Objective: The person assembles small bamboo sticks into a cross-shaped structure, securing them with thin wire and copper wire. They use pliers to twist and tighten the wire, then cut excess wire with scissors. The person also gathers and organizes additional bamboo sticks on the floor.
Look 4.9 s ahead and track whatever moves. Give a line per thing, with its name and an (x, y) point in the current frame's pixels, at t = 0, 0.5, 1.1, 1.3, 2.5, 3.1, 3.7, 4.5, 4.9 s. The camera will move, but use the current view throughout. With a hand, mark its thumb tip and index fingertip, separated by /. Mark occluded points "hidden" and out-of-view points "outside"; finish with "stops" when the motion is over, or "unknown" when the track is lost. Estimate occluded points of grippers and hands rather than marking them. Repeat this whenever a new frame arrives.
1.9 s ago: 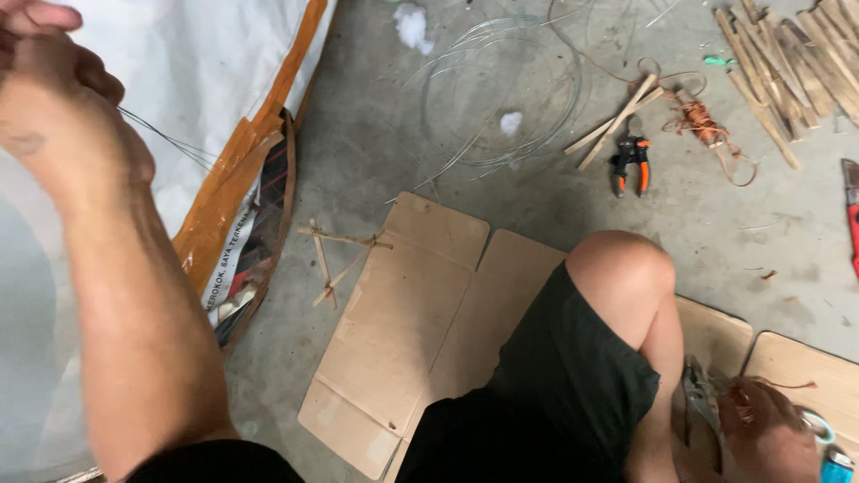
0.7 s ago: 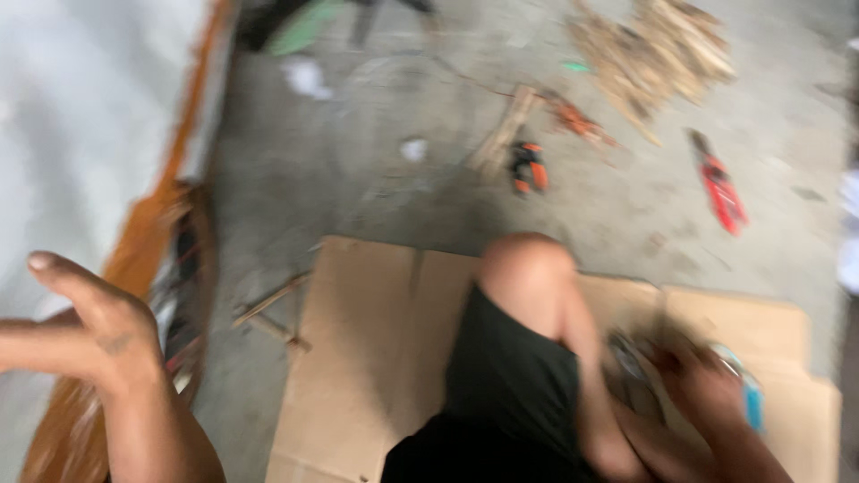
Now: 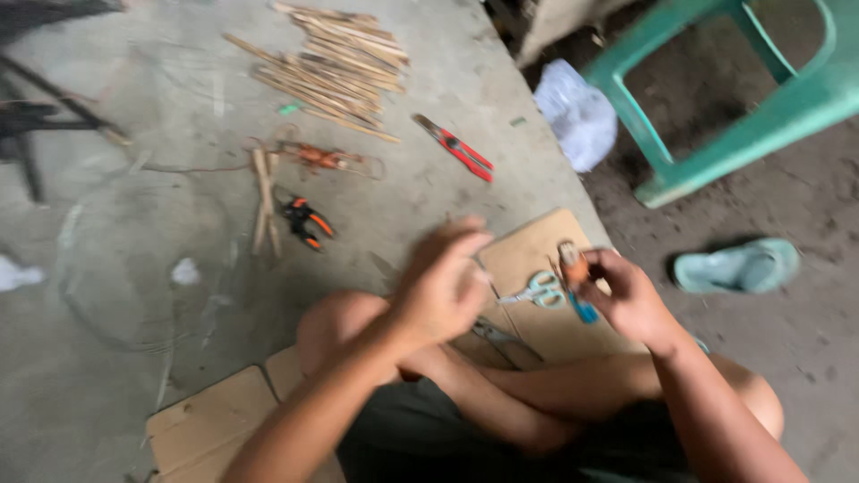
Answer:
orange twine spool on a stick: (574, 268) (625, 224) (642, 205) (611, 221) (525, 240) (347, 174) (234, 262) (235, 286) (227, 288)
left hand: (475, 271)/(476, 236) (505, 276)/(507, 279) (431, 275)/(431, 260) (450, 254)/(443, 223) (499, 242)/(506, 211) (354, 183)/(347, 166) (230, 266)/(213, 266) (239, 293)/(212, 293) (333, 152)/(327, 142)
right hand: (578, 285)/(572, 261) (639, 232)/(630, 226) (654, 214)/(633, 202) (633, 217)/(600, 205) (583, 240)/(576, 245) (595, 303)/(586, 301) (404, 257)/(404, 231) (496, 345)/(497, 325) (482, 272)/(484, 262)

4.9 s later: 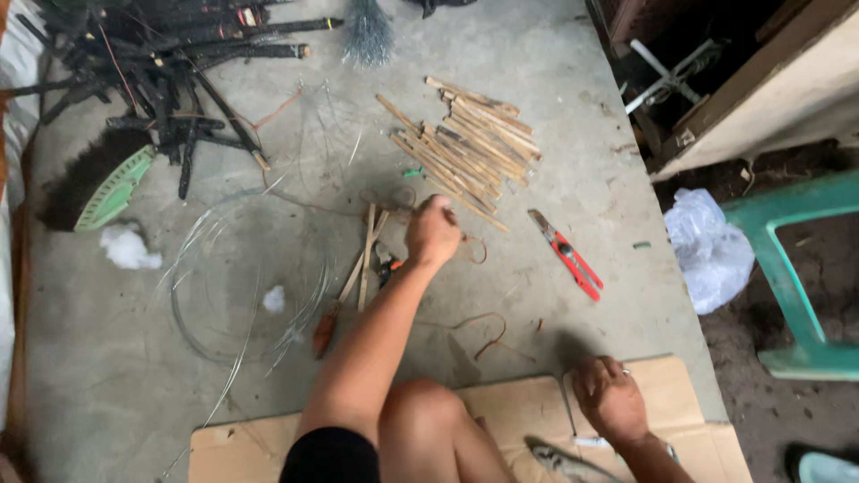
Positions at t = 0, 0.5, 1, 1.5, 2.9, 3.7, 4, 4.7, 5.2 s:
bunch of bamboo sticks: (463, 154) (463, 154) (442, 151) (448, 176) (448, 178) (444, 190) (453, 197) (493, 194) (609, 332)
left hand: (448, 214)/(444, 203) (496, 169)/(490, 146) (469, 178)/(470, 163) (503, 229)/(507, 218) (484, 178)/(498, 165) (453, 168)/(416, 154) (459, 187)/(414, 181) (510, 203)/(507, 186) (630, 335)/(625, 316)
right hand: (575, 378)/(580, 368) (554, 363)/(563, 349) (556, 362)/(563, 349) (558, 362)/(566, 351) (562, 363)/(569, 351) (563, 373)/(572, 362) (564, 374)/(570, 362) (575, 352)/(577, 340) (655, 367)/(645, 358)

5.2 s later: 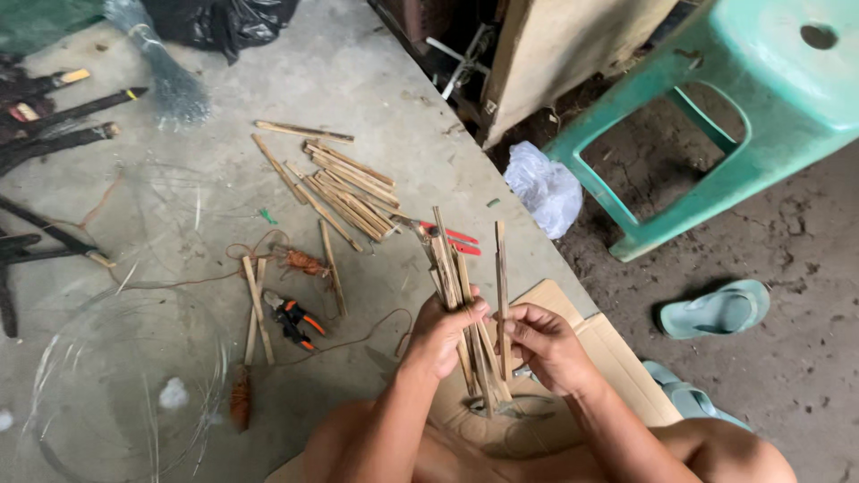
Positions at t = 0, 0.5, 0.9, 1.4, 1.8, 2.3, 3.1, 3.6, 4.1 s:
bunch of bamboo sticks: (463, 311) (460, 303) (475, 309) (483, 314) stops
left hand: (481, 306)/(475, 291) (476, 306)/(478, 287) (480, 295)/(481, 283) (469, 289)/(482, 285) (480, 301)/(480, 284) (477, 304)/(487, 278) (488, 301)/(483, 293) (470, 291)/(478, 283) (471, 296)/(478, 277)
right hand: (509, 324)/(501, 319) (514, 330)/(505, 320) (492, 329)/(495, 320) (511, 319)/(499, 306) (504, 314)/(501, 300) (509, 318)/(504, 295) (504, 322)/(498, 301) (506, 321)/(501, 298) (508, 329)/(504, 307)

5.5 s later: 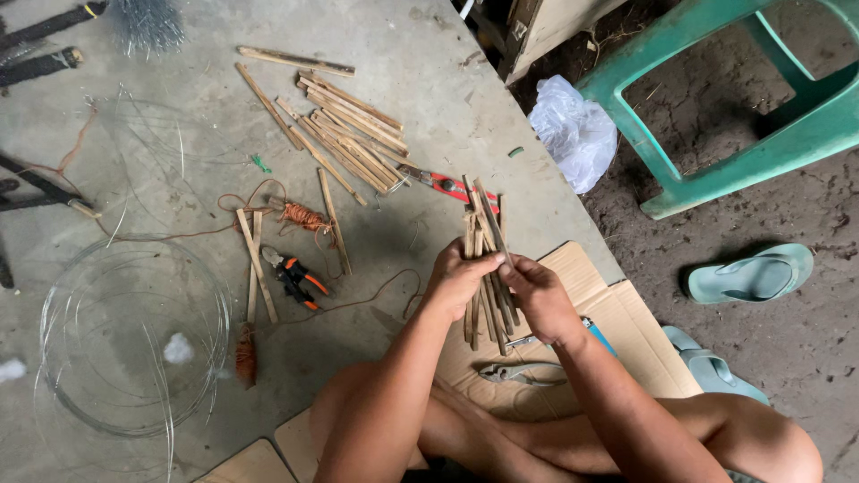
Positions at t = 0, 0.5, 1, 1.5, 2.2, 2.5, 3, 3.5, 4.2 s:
bunch of bamboo sticks: (486, 266) (466, 267) (482, 266) (490, 269) (508, 264) (509, 266) (521, 257) (496, 253) (453, 118)
thin bamboo stick: hidden hidden hidden hidden hidden (494, 271) (491, 258) (479, 250) (527, 271)
left hand: (499, 254)/(491, 244) (480, 248)/(476, 239) (492, 254)/(496, 245) (494, 248)/(496, 245) (494, 248)/(501, 241) (481, 240)/(489, 243) (473, 233)/(480, 230) (454, 229)/(455, 215) (446, 232)/(443, 226)
right hand: (508, 269)/(497, 260) (534, 268)/(511, 256) (523, 272)/(518, 260) (514, 280)/(516, 261) (498, 286)/(502, 258) (502, 284)/(499, 261) (510, 276)/(508, 255) (476, 283)/(476, 251) (441, 140)/(445, 123)

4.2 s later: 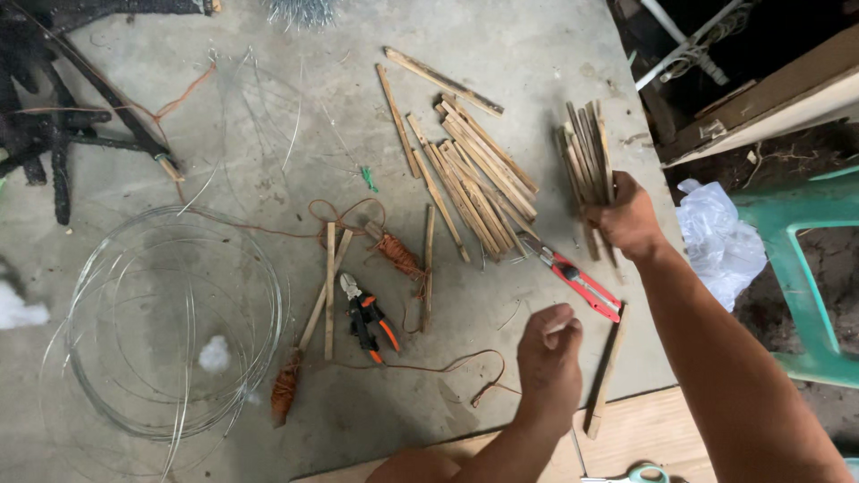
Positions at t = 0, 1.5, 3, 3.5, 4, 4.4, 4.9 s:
thin bamboo stick: hidden hidden (655, 367) (640, 370) (641, 376) (622, 378) (595, 386)
left hand: (577, 324)/(569, 311) (592, 325)/(593, 324) (541, 297)/(536, 283) (545, 303)/(534, 289) (553, 306)/(541, 289) (566, 320)/(559, 305) (553, 317)/(548, 307)
right hand: (585, 208)/(594, 191) (524, 203)/(532, 196) (635, 421)/(637, 418) (659, 434)/(647, 426) (639, 433)/(638, 425) (644, 325)/(647, 322) (538, 182)/(542, 171)

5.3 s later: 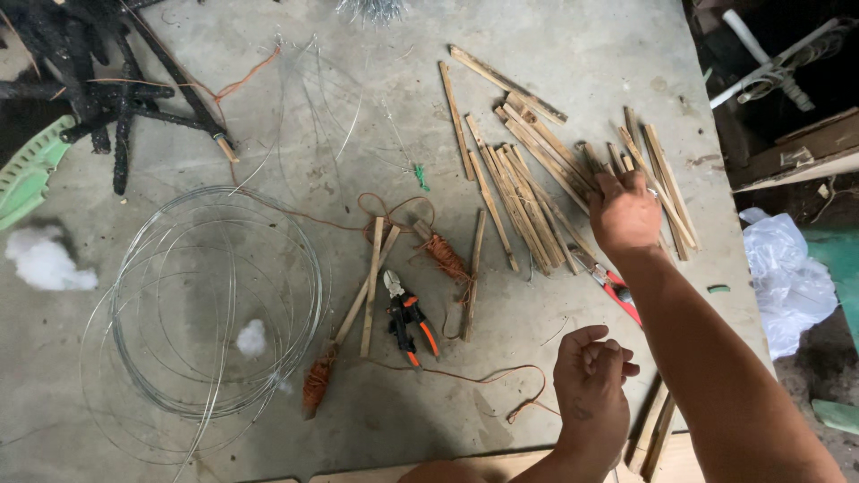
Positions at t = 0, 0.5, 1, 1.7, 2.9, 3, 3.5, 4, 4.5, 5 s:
red utility knife: (611, 286) (611, 286) (611, 286) (611, 286) (611, 286) (611, 286) (639, 275) (706, 352) outside outside
wide flat bamboo stick: (553, 142) (553, 142) (553, 146) (627, 169) (654, 370) (643, 368) (667, 336) (619, 338) (811, 467) outside
left hand: (614, 345)/(609, 335) (613, 344)/(612, 336) (617, 349)/(613, 336) (613, 333)/(601, 316) (694, 437)/(695, 420) (674, 421)/(682, 412) (681, 404)/(692, 377) (690, 362)/(674, 359) outside outside
right hand: (593, 194)/(600, 180) (574, 209)/(590, 200) (598, 196)/(604, 191) (704, 220)/(695, 218) outside outside (695, 325)/(710, 301) (739, 377)/(739, 360) outside outside

